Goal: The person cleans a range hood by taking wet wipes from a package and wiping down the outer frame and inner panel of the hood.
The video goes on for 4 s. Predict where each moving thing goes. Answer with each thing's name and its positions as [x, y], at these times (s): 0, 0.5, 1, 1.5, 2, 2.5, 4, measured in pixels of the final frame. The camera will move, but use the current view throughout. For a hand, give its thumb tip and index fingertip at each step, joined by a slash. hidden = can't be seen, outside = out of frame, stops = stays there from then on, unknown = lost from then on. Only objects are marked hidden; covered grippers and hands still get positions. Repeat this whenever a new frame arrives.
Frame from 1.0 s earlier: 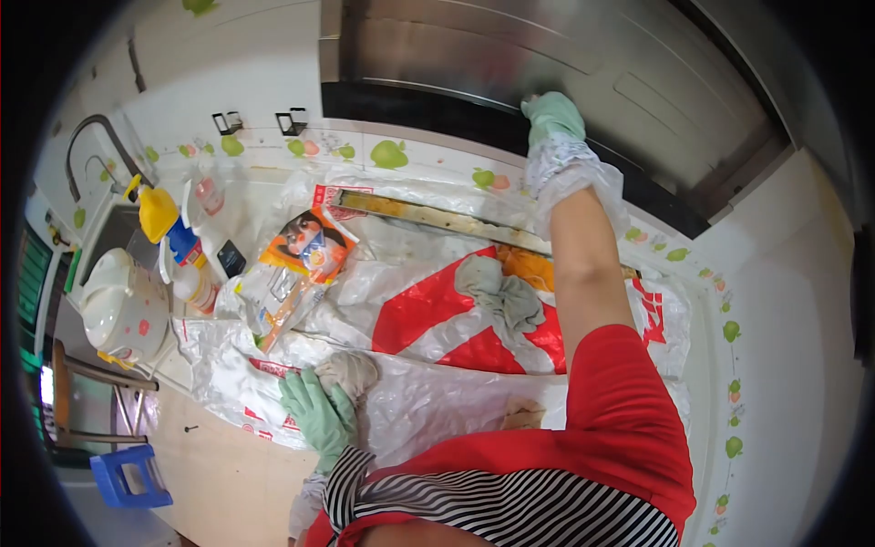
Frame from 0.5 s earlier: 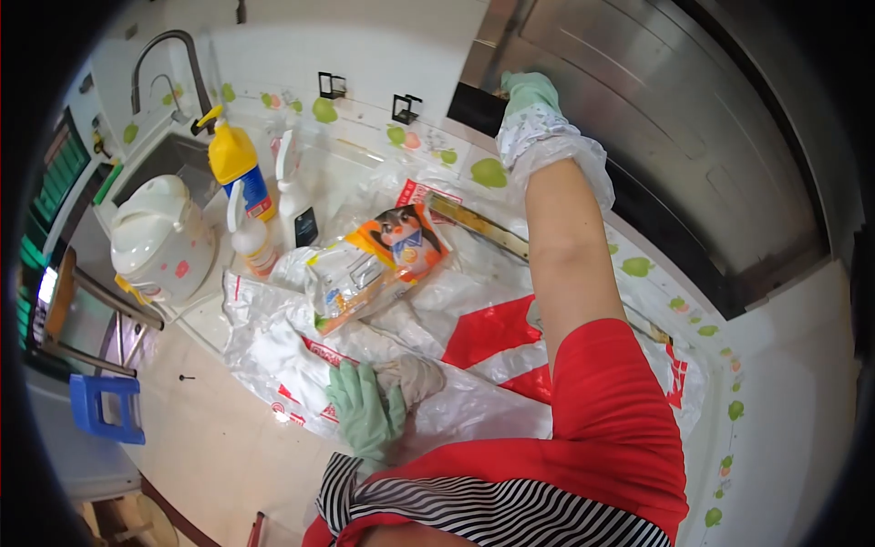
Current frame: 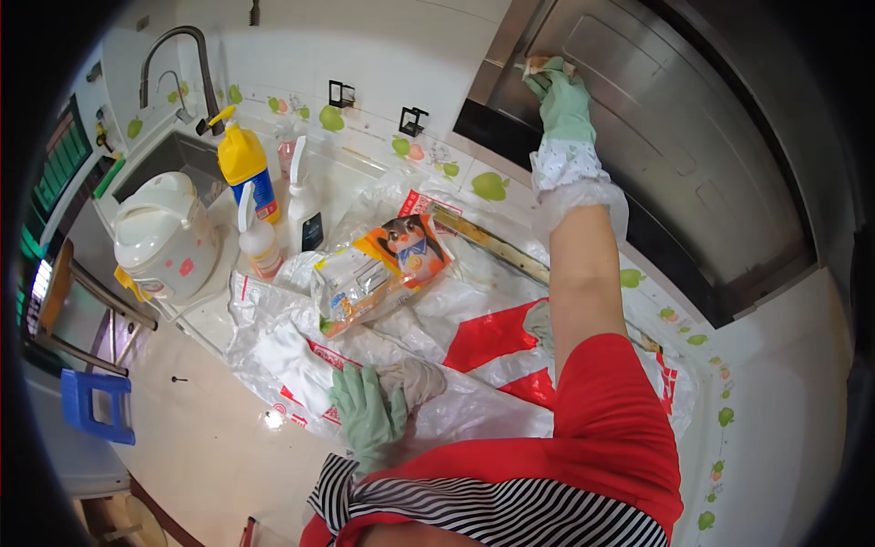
orange wet wipes package: [380, 269] [380, 269] [380, 269] [380, 269] [418, 241] [400, 275] [421, 294]
brown-stained wet wipe: [543, 66] [473, 173] [444, 309] [444, 309] [444, 309] [444, 309] hidden
left hand: [396, 396]/[367, 372] [395, 397]/[365, 373] [390, 399]/[361, 376] [355, 332]/[341, 298] [365, 283]/[367, 260] [370, 370]/[365, 349] [423, 297]/[422, 281]
right hand: [546, 65]/[543, 62] [478, 175]/[469, 175] [447, 273]/[449, 271] [431, 347]/[444, 358] [519, 366]/[518, 375] [419, 389]/[435, 372] [440, 402]/[437, 405]

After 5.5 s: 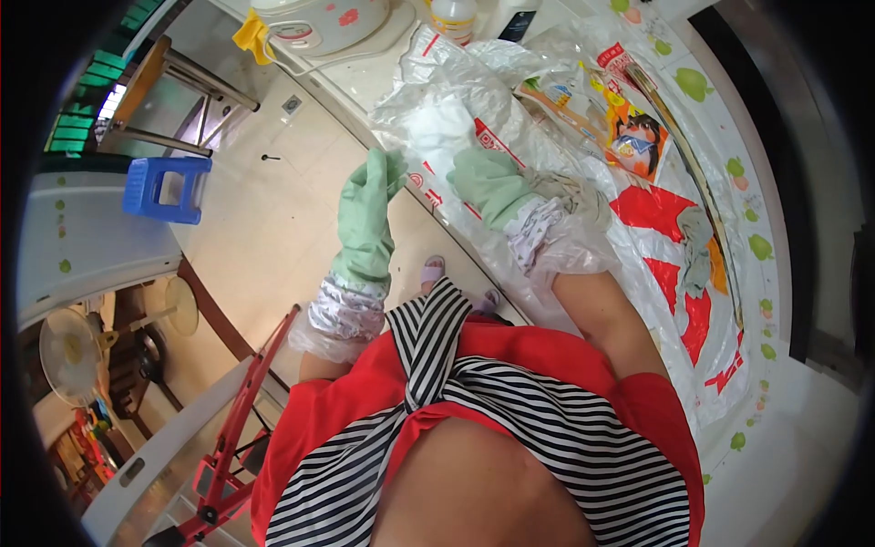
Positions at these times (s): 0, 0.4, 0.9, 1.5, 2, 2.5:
clean white wet wipe: [442, 131] [494, 155] [500, 149] [495, 183] [507, 172] [516, 147]
left hand: [375, 153]/[397, 156] [418, 147]/[449, 162] [483, 127]/[505, 139] [494, 153]/[502, 150] [495, 141]/[523, 152] [512, 170]/[522, 160]
right hand: [459, 182]/[467, 184] [488, 133]/[480, 136] [524, 150]/[516, 156] [515, 190]/[509, 201] [529, 175]/[519, 190] [538, 166]/[522, 177]

